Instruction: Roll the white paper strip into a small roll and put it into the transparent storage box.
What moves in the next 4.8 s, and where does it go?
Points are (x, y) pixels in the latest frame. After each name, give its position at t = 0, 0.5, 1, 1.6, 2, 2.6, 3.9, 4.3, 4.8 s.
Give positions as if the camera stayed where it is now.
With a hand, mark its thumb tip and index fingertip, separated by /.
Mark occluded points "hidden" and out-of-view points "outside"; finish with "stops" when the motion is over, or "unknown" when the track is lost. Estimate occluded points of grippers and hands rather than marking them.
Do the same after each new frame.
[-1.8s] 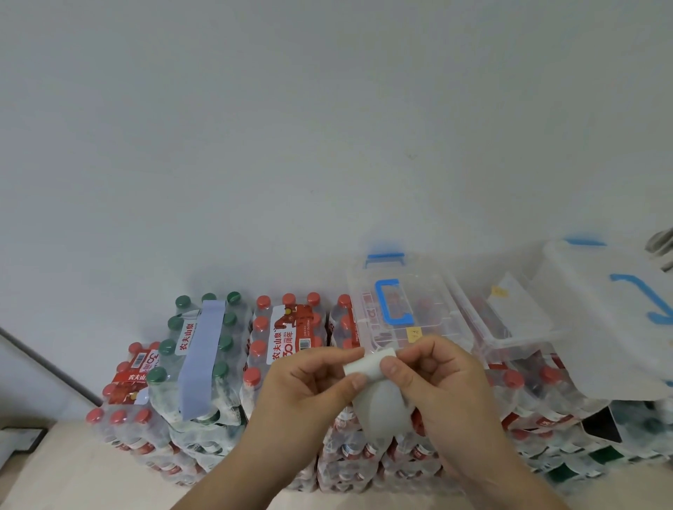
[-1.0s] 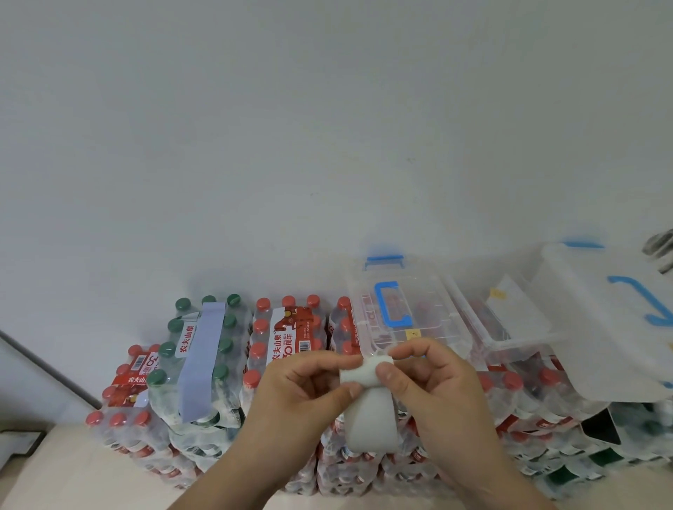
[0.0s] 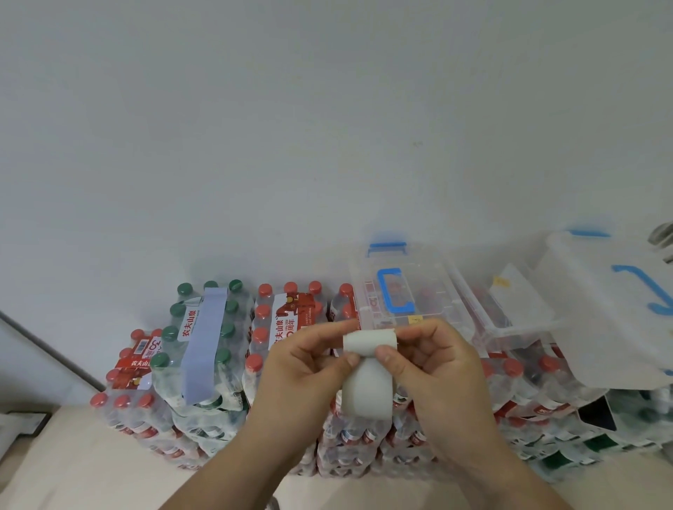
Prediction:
white paper strip: (369, 363) (367, 363) (368, 362) (366, 363) (355, 356) (333, 303) (305, 277) (317, 276) (414, 279)
left hand: (353, 356)/(358, 322) (347, 343)/(353, 330) (352, 365)/(351, 347) (356, 361)/(360, 347) (347, 352)/(352, 341) (325, 314)/(325, 298) (295, 290)/(314, 254) (323, 290)/(338, 263) (409, 298)/(421, 259)
right hand: (379, 351)/(393, 340) (379, 360)/(389, 355) (374, 357)/(386, 352) (376, 355)/(386, 361) (365, 349)/(374, 353) (339, 301)/(360, 286) (322, 280)/(334, 265) (318, 263)/(347, 247) (415, 276)/(431, 273)

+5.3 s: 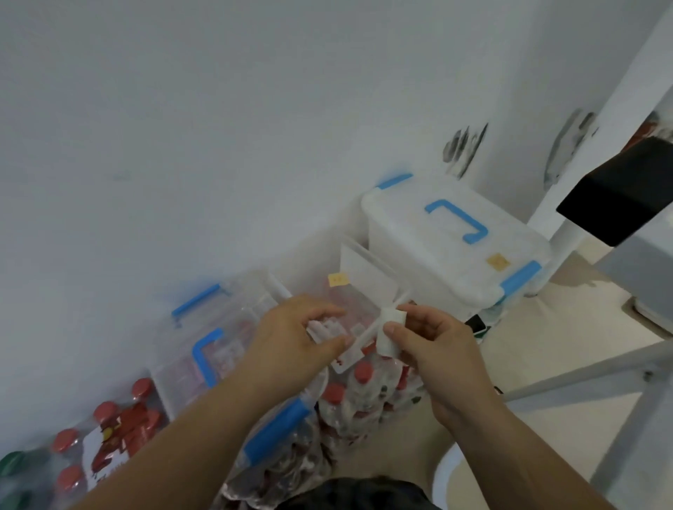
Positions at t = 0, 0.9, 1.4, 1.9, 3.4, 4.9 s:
white paper strip: (390, 331) (379, 335) (377, 340) (374, 341) (376, 334) (370, 332)
left hand: (351, 336)/(347, 309) (360, 348)/(358, 330) (356, 347)/(356, 330) (352, 344)/(346, 334) (341, 345)/(342, 334) (337, 334)/(338, 324)
right hand: (388, 325)/(391, 307) (379, 333)/(380, 320) (380, 338)/(377, 327) (374, 340)/(371, 326) (379, 330)/(373, 319) (373, 328)/(369, 322)

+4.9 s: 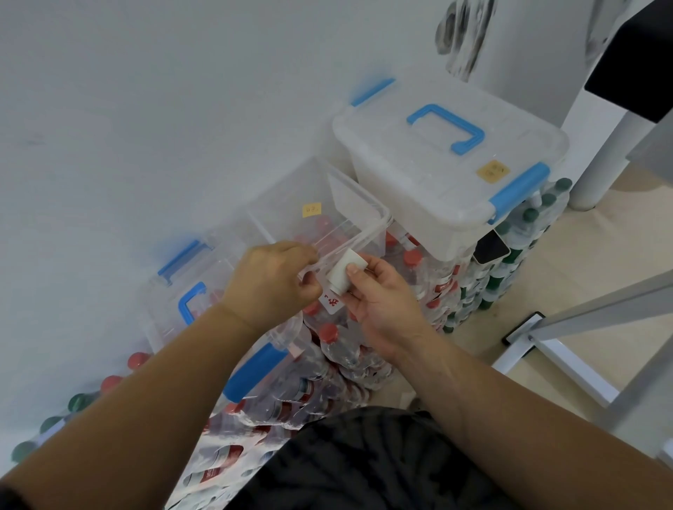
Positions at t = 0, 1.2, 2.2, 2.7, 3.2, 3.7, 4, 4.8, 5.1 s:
white paper strip: (346, 271) (343, 271) (343, 271) (291, 291) (262, 303) (289, 218) (294, 223) (290, 243) (289, 243)
small clear lid with yellow sticker: (314, 216) (309, 208) (230, 191) (176, 298) (174, 319) (214, 282) (219, 274) (213, 282) (213, 282)
left hand: (307, 277)/(310, 267) (298, 229)/(301, 218) (201, 227)/(204, 208) (153, 357)/(164, 336) (166, 385)/(182, 367) (243, 271)/(227, 229) (287, 251)/(250, 219) (286, 256)/(244, 205) (286, 256)/(245, 205)
right hand: (349, 267)/(345, 261) (341, 262)/(347, 258) (340, 260)/(351, 260) (283, 285)/(300, 274) (246, 306)/(266, 291) (279, 211)/(292, 194) (274, 221)/(290, 208) (284, 246)/(296, 241) (285, 244)/(294, 239)

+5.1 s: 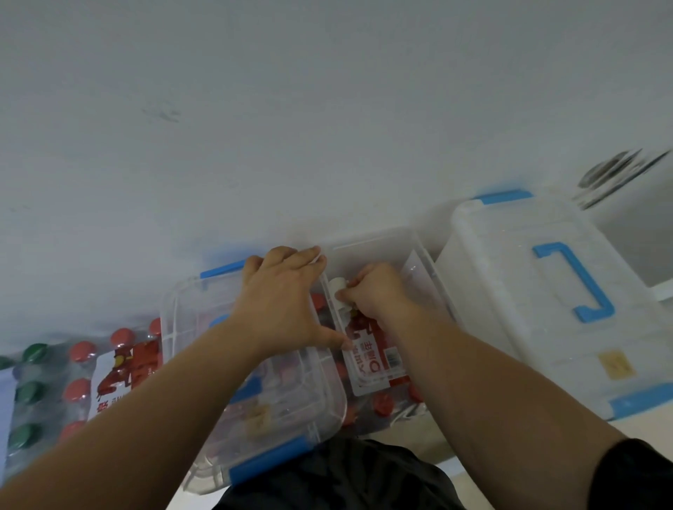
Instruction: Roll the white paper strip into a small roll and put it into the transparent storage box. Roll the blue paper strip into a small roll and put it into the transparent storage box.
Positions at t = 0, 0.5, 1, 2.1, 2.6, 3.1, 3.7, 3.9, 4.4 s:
white paper strip: (340, 293) (339, 294) (335, 308) hidden hidden hidden hidden hidden hidden
small clear lid with yellow sticker: (260, 321) (260, 324) (245, 333) (213, 361) (243, 347) (367, 304) (384, 300) (383, 303) (381, 305)
left hand: (356, 339)/(326, 248) (358, 341)/(327, 248) (288, 339)/(261, 257) (161, 458)/(184, 319) (193, 449)/(203, 325) (345, 388)/(340, 291) (377, 379)/(365, 290) (381, 385)/(370, 295) (373, 375)/(361, 257)
right hand: (336, 294)/(348, 293) (347, 289)/(345, 296) (331, 261)/(332, 269) (229, 345)/(285, 306) (271, 332)/(319, 284) (371, 287)/(411, 253) (387, 293)/(418, 259) (376, 299)/(402, 255) (369, 309)/(400, 261)

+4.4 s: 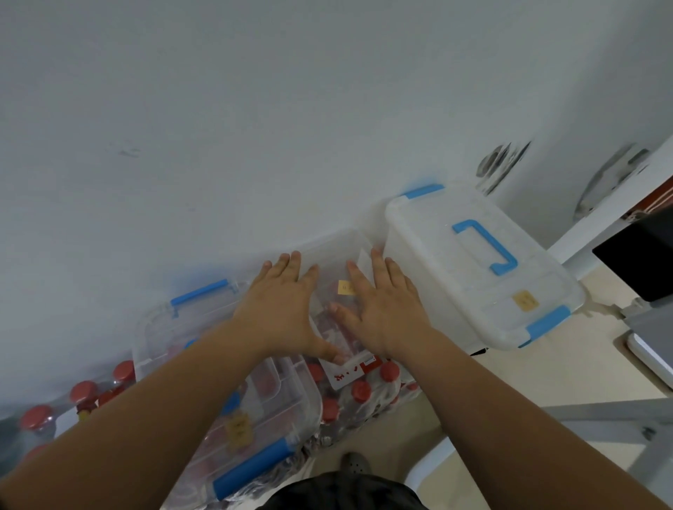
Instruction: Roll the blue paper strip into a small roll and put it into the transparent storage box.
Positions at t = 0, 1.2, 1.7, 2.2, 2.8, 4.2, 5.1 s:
left hand: (346, 354)/(316, 258) (340, 348)/(309, 252) (303, 323)/(265, 248) (23, 433)/(20, 379) outside outside outside
right hand: (332, 300)/(351, 256) (320, 269)/(341, 228) (299, 269)/(310, 238) outside/(24, 351) outside outside outside

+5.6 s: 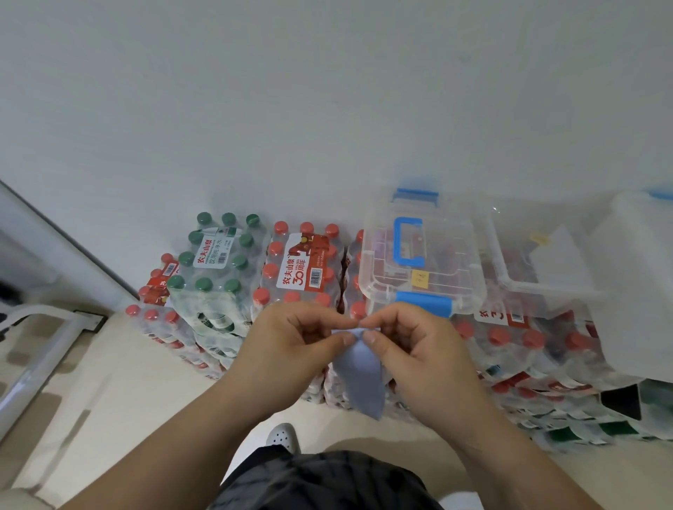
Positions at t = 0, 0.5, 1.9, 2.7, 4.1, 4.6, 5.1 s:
blue paper strip: (359, 368) (373, 360) (376, 370) (389, 363) (391, 363) (390, 356) (400, 357)
left hand: (353, 329)/(365, 319) (361, 335)/(370, 322) (368, 339)/(378, 329) (370, 337)/(374, 328) (379, 335)/(388, 318) (381, 336)/(385, 325) (376, 341)/(387, 322)
right hand: (364, 332)/(359, 330) (377, 335)/(371, 328) (385, 341)/(383, 320) (393, 338)/(400, 310) (397, 332)/(405, 316) (398, 334)/(403, 326) (413, 325)/(414, 306)

